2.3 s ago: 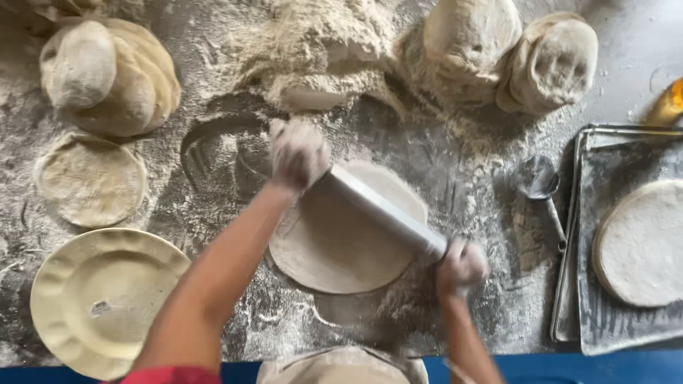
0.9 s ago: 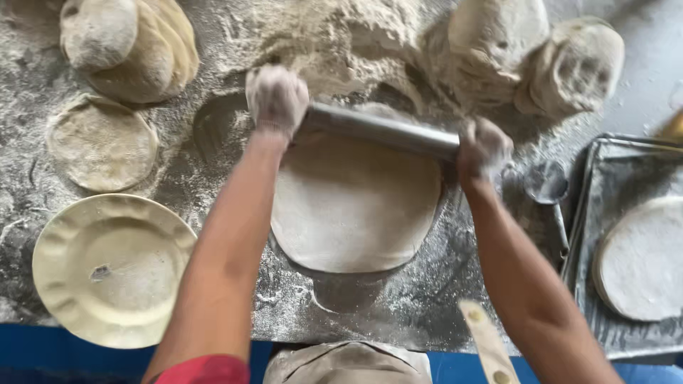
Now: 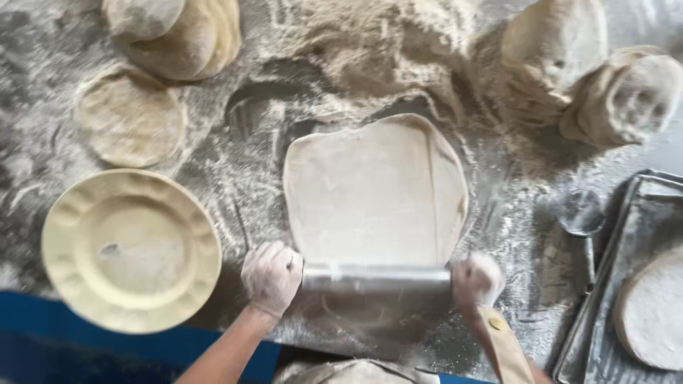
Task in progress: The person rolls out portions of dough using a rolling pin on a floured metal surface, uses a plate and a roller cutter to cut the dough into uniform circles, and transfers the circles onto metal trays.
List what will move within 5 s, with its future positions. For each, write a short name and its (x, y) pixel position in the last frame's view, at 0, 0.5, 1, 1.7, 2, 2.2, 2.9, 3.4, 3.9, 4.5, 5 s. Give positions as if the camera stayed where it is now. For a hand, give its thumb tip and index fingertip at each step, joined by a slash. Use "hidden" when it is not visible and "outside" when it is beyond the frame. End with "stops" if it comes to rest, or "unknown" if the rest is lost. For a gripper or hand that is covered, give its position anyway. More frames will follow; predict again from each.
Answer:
metal rolling pin with wooden handles: (377, 277) (399, 201) (353, 144) (483, 267) (518, 272) (547, 281) stops
pale yellow plate: (131, 251) (131, 251) (131, 251) (131, 251) (131, 251) (131, 251) (131, 251) (107, 257) (388, 204) (405, 212) (407, 211)
roller cutter with grey handle: (585, 231) (585, 231) (585, 231) (585, 231) (585, 231) (585, 231) (585, 231) (577, 232) (634, 268) (391, 324) (442, 339)
large round dough sheet: (375, 194) (375, 194) (375, 194) (371, 214) (363, 220) (378, 235) (411, 223) (394, 202) stops
left hand: (293, 253)/(290, 268) (314, 152)/(309, 158) (253, 144)/(254, 156) (404, 144)/(428, 117) (408, 138)/(411, 132) (420, 166)/(430, 162) (318, 175)/(327, 188) (171, 281)/(157, 254) (307, 229)/(314, 216) (401, 238)/(424, 206) (421, 242)/(441, 206)
right hand: (457, 262)/(463, 271) (491, 198)/(485, 213) (446, 98)/(447, 114) (529, 321)/(511, 330) (509, 318)/(512, 316) (421, 256)/(456, 225) (397, 334)/(386, 323) (580, 240)/(593, 240) (607, 264)/(628, 260) (393, 306)/(377, 309) (436, 311)/(427, 314)

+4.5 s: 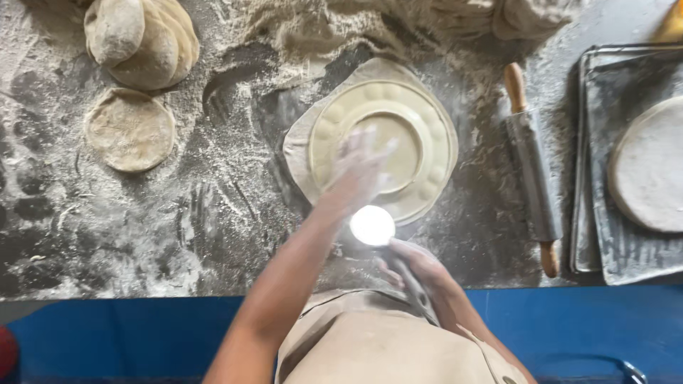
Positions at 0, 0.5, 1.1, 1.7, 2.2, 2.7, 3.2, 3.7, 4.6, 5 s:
pale yellow plate: (380, 151) (383, 152) (383, 152) (383, 152) (383, 152) (383, 152) (383, 152) (394, 151) (254, 133) (175, 209)
roller cutter with grey handle: (388, 250) (439, 253) (412, 80) (381, 129) (453, 154) (462, 171) (468, 184) (452, 193) (486, 204) (486, 232)
trimmed dough strip: hidden hidden hidden hidden (308, 172) (377, 191) outside hidden hidden hidden
left hand: (380, 174)/(392, 138) (402, 175)/(412, 137) (409, 184)/(407, 166) (410, 193)/(407, 195) (303, 164)/(298, 165) (383, 192)/(377, 186) outside (321, 125)/(316, 129) (235, 152)/(242, 157) (303, 177)/(295, 167)
right hand: (393, 240)/(380, 248) (435, 236)/(428, 241) (423, 94)/(425, 84) (397, 142)/(373, 132) (471, 162)/(460, 138) (424, 186)/(434, 143) (439, 195)/(442, 181) (441, 190)/(453, 181) (463, 203)/(469, 199) (484, 229)/(474, 235)

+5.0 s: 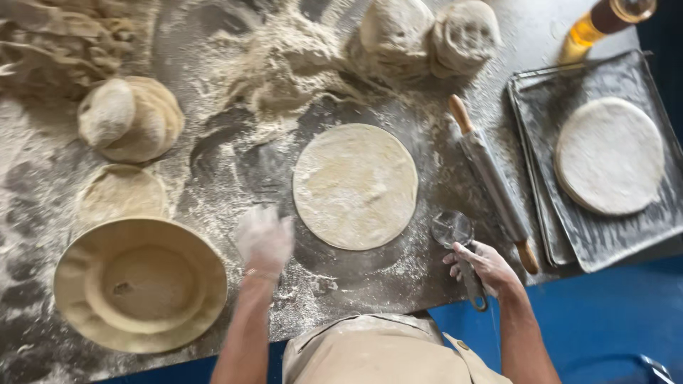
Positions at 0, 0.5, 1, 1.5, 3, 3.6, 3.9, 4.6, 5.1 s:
roller cutter with grey handle: (460, 247) (467, 256) (467, 259) (465, 259) (448, 188) stops
large round dough sheet: (355, 187) (355, 187) (355, 187) (355, 187) (359, 171) (393, 197) (470, 181) (550, 176) (573, 170)
left hand: (283, 223)/(275, 216) (368, 202)/(371, 195) (376, 205)/(374, 214) (397, 206)/(404, 190) (371, 164)/(379, 152) (414, 191)/(414, 184) (499, 159)/(496, 156) (530, 171)/(518, 169) (594, 184)/(611, 162)
right hand: (458, 245)/(452, 253) (462, 254)/(463, 270) (464, 258)/(462, 273) (464, 258)/(461, 271) (434, 198)/(420, 201) (491, 196)/(429, 184) (558, 198)/(521, 182) (588, 216)/(589, 210) (611, 208)/(623, 203)

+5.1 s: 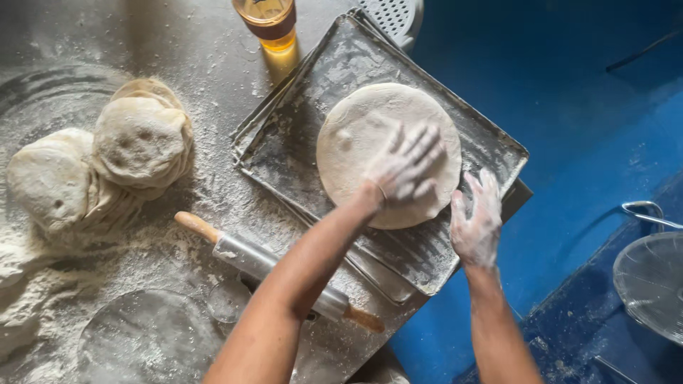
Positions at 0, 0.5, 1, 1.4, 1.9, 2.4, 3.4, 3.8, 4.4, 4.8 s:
metal rolling pin with wooden handles: (281, 276) (281, 276) (281, 276) (281, 276) (281, 276) (281, 276) (281, 276) (303, 277) outside (162, 338)
roller cutter with grey handle: (256, 288) (256, 288) (256, 288) (256, 288) (256, 288) (256, 288) (276, 231) stops
small flat dough round: outside outside outside outside outside (73, 381) outside outside outside outside
left hand: (430, 174)/(437, 136) (252, 273)/(229, 245) outside outside outside (163, 343)/(136, 316) (77, 331)/(79, 323) (200, 364)/(172, 339) outside (86, 373)/outside
right hand: (458, 194)/(469, 179) (356, 178)/(359, 146) (347, 263)/(348, 248) (317, 285)/(311, 269) (115, 289)/(111, 258) (220, 278)/(212, 265) (308, 255)/(314, 239) (332, 298)/(361, 280) (264, 352)/(275, 349) (210, 249)/(228, 259)

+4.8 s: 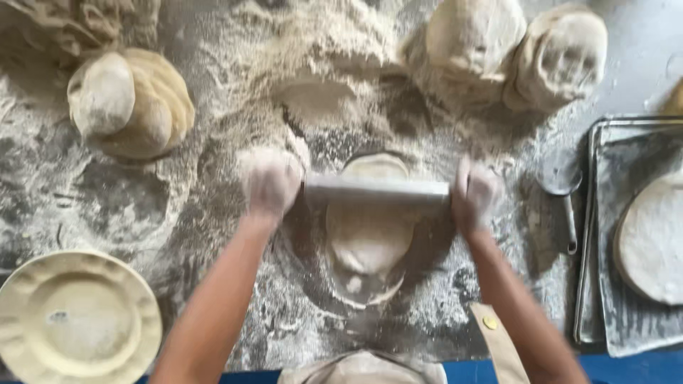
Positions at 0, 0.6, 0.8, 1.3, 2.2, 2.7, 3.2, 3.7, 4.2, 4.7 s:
metal rolling pin with wooden handles: (377, 191) (370, 268) (383, 160) (368, 309) (545, 269) (545, 269) (545, 269) (545, 269) (545, 269) (523, 268)
small flat dough round: (372, 215) (372, 215) (372, 215) (372, 215) (493, 273) (395, 242) stops
left hand: (290, 159)/(282, 169) (284, 216)/(285, 229) (284, 134)/(284, 144) (303, 233)/(295, 247) (484, 236)/(491, 234) (259, 256)/(259, 245) (302, 334)/(244, 322) (370, 162)/(335, 132) (391, 229)/(369, 192) (414, 289)/(414, 251)
right hand: (467, 160)/(463, 179) (460, 222)/(457, 240) (479, 146)/(472, 166) (443, 314)/(440, 308) (464, 244)/(471, 233) (438, 309)/(465, 270) (202, 237)/(231, 178) (485, 263)/(520, 241) (396, 188)/(400, 149) (509, 319)/(540, 325)

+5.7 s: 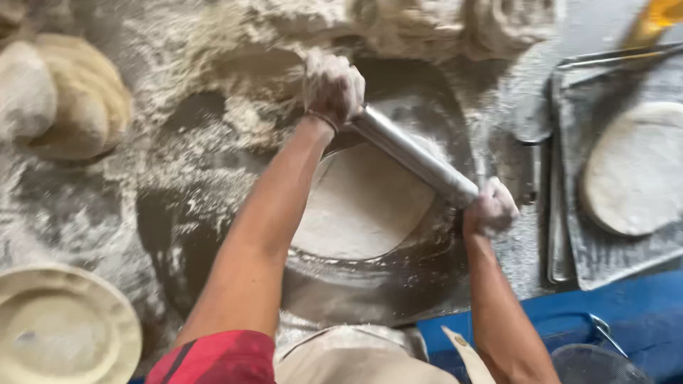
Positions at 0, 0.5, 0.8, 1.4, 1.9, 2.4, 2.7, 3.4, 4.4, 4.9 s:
metal rolling pin with wooden handles: (414, 156) (353, 227) (331, 157) (350, 191) (379, 149) (351, 104) (351, 258) (365, 226) (464, 227) (499, 229)
left hand: (360, 91)/(352, 103) (259, 224)/(258, 236) (233, 158)/(236, 166) (258, 179)/(256, 194) (296, 119)/(291, 130) (253, 96)/(251, 109) (262, 239)/(263, 251) (287, 196)/(284, 205) (359, 199)/(352, 179) (333, 120)/(329, 84)
right hand: (477, 216)/(466, 229) (422, 178)/(432, 192) (405, 107)/(410, 118) (433, 162)/(435, 166) (470, 138)/(465, 158) (443, 97)/(444, 101) (430, 212)/(433, 226) (450, 213)/(449, 230) (502, 271)/(495, 278) (434, 168)/(445, 158)

